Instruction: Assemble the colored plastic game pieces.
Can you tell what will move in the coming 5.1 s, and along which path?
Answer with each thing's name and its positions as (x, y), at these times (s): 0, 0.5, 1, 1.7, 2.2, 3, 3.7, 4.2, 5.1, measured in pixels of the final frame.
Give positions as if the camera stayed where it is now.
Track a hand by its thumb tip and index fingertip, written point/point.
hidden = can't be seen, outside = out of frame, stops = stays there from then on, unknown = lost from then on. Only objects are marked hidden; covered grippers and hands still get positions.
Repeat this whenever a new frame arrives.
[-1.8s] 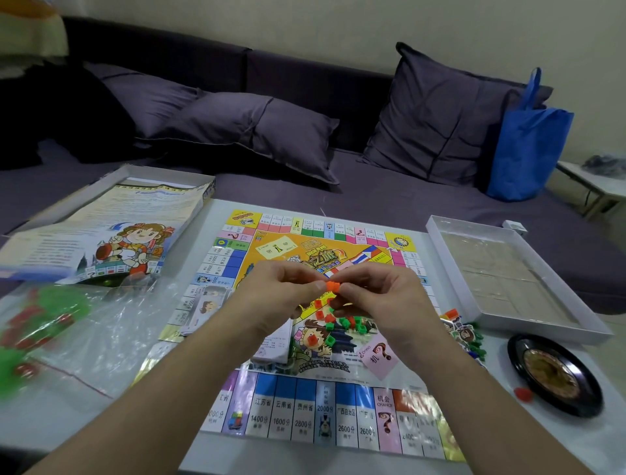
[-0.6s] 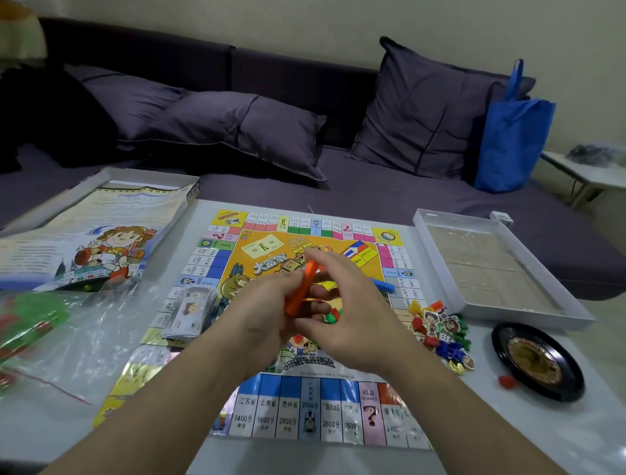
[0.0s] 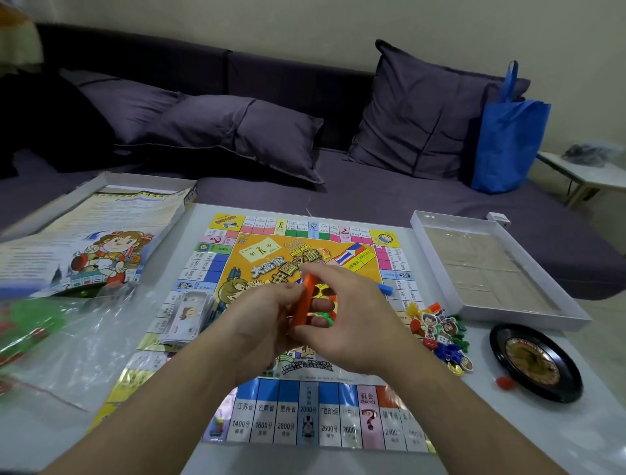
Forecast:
stack of orange plastic pieces: (304, 300) (311, 287) (331, 268) (373, 277) (374, 277) (374, 277) (374, 277) (374, 277) hidden
stack of green plastic pieces: hidden hidden hidden hidden hidden hidden (318, 308) (322, 294) (322, 294)
left hand: (302, 290)/(323, 296) (309, 286)/(315, 286) (318, 286)/(322, 287) (300, 293)/(313, 288) (287, 304)/(305, 294) (292, 304)/(306, 299) (304, 311)/(309, 302) (317, 307)/(320, 298) (322, 306)/(318, 294)
right hand: (294, 329)/(299, 257) (310, 304)/(318, 298) (335, 284)/(338, 280) (399, 284)/(388, 262) (367, 322)/(363, 319) (344, 320)/(336, 304) (324, 311)/(317, 303) (326, 297)/(322, 289) (328, 298)/(326, 295)

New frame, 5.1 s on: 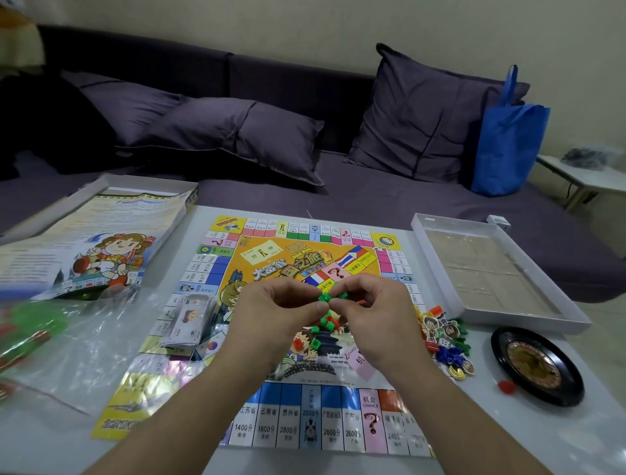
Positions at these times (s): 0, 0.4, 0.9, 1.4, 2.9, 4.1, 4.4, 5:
left hand: (324, 309)/(320, 297) (323, 308)/(322, 298) (315, 309)/(317, 295) (319, 308)/(320, 301) (319, 300)/(325, 295) (319, 297)/(323, 292) stops
right hand: (331, 301)/(329, 298) (330, 304)/(328, 301) (338, 301)/(328, 287) (328, 299)/(327, 290) (332, 295)/(331, 285) (325, 297)/(331, 290) (333, 298)/(324, 285) (327, 308)/(320, 282)

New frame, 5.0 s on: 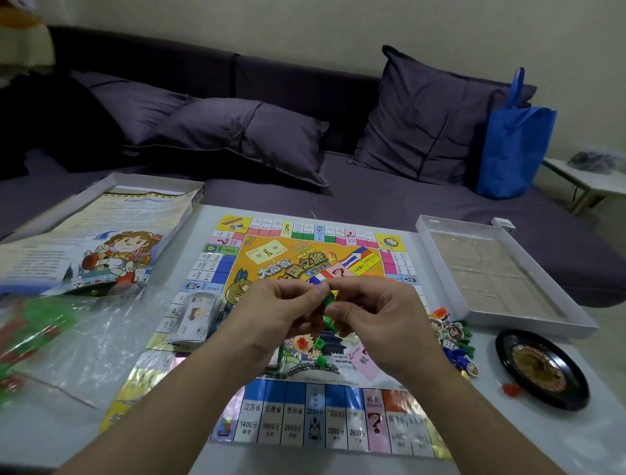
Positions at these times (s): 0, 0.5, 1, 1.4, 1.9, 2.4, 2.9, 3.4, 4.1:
stack of green plastic pieces: (329, 299) (330, 295) (292, 297) (294, 301) (306, 301) (319, 300) (334, 294) (326, 291) (330, 291)
small green plastic house: (321, 361) (321, 361) (319, 345) (319, 344) (329, 317) (341, 287) (342, 282) hidden hidden
left hand: (324, 292)/(330, 302) (328, 290)/(335, 307) (293, 287)/(292, 294) (295, 285)/(298, 296) (299, 287)/(302, 298) (313, 293)/(323, 302) (331, 297)/(345, 302) (328, 290)/(337, 305) (332, 290)/(346, 297)
right hand: (332, 307)/(326, 282) (329, 301)/(329, 293) (312, 353)/(313, 337) (324, 329)/(319, 326) (321, 340)/(311, 335) (344, 293)/(335, 281) (337, 293)/(339, 277) (339, 290)/(333, 278) (337, 287)/(335, 274)

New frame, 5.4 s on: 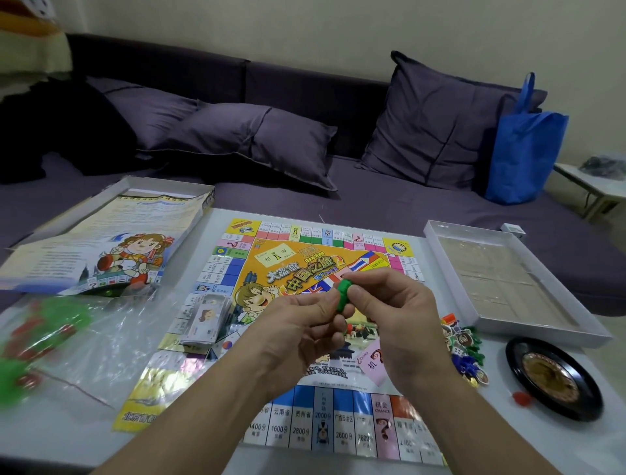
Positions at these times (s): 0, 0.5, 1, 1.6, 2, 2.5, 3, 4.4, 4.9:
stack of green plastic pieces: (342, 296) (341, 302) (310, 300) (307, 298) (329, 305) (335, 304) (333, 298) (343, 303) (299, 319)
left hand: (345, 297)/(359, 307) (342, 302)/(354, 310) (312, 299)/(313, 301) (308, 301)/(311, 293) (322, 309)/(330, 308) (328, 311)/(338, 311) (328, 304)/(336, 303) (331, 311)/(341, 307) (311, 301)/(317, 306)
right hand: (351, 296)/(349, 280) (350, 301)/(345, 291) (351, 325)/(340, 311) (339, 311)/(334, 307) (338, 311)/(341, 298) (337, 313)/(346, 305) (335, 309)/(336, 290) (346, 292)/(332, 288) (380, 294)/(367, 281)

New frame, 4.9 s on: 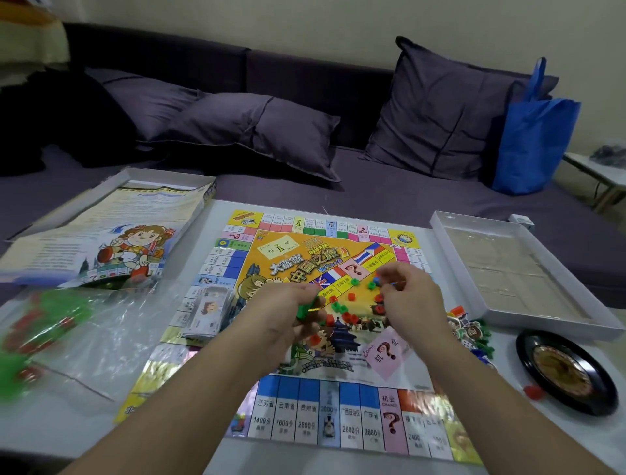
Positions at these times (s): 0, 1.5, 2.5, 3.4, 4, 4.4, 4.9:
stack of green plastic pieces: (303, 311) (334, 279) (334, 279) (339, 278) (337, 279) (319, 275) (303, 283)
left hand: (316, 293)/(322, 298) (329, 282)/(337, 278) (327, 285)/(330, 281) (330, 283)/(333, 280) (329, 285)/(330, 282) (311, 283)/(319, 278) (306, 288)/(312, 278)
right hand: (387, 286)/(374, 273) (349, 274)/(342, 266) (340, 286)/(338, 278) (348, 283)/(352, 267) (343, 285)/(349, 274) (355, 280)/(341, 269) (331, 304)/(334, 301)

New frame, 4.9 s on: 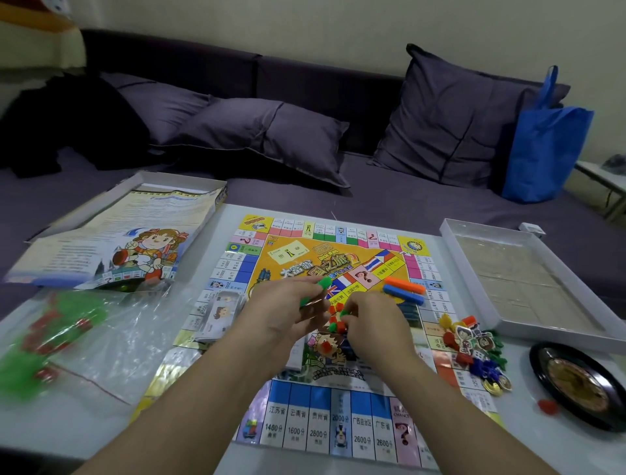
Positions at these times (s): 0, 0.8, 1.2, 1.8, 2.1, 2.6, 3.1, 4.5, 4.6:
stack of green plastic pieces: (316, 290) (335, 302) (332, 299) (345, 289) (344, 289) (343, 288) (326, 291) (333, 299) (329, 298)
left hand: (319, 295)/(325, 285) (341, 300)/(344, 298) (337, 296)/(341, 293) (337, 300)/(340, 291) (336, 299)/(338, 291) (334, 295)/(338, 288) (332, 288)/(338, 283) (349, 289)/(359, 292) (344, 277)/(353, 289)
right hand: (342, 311)/(344, 308) (355, 295)/(358, 285) (355, 294)/(357, 286) (356, 289)/(357, 286) (353, 290)/(355, 286) (356, 291)/(354, 284) (359, 288)/(361, 275) (351, 288)/(353, 276) (356, 283)/(349, 271)

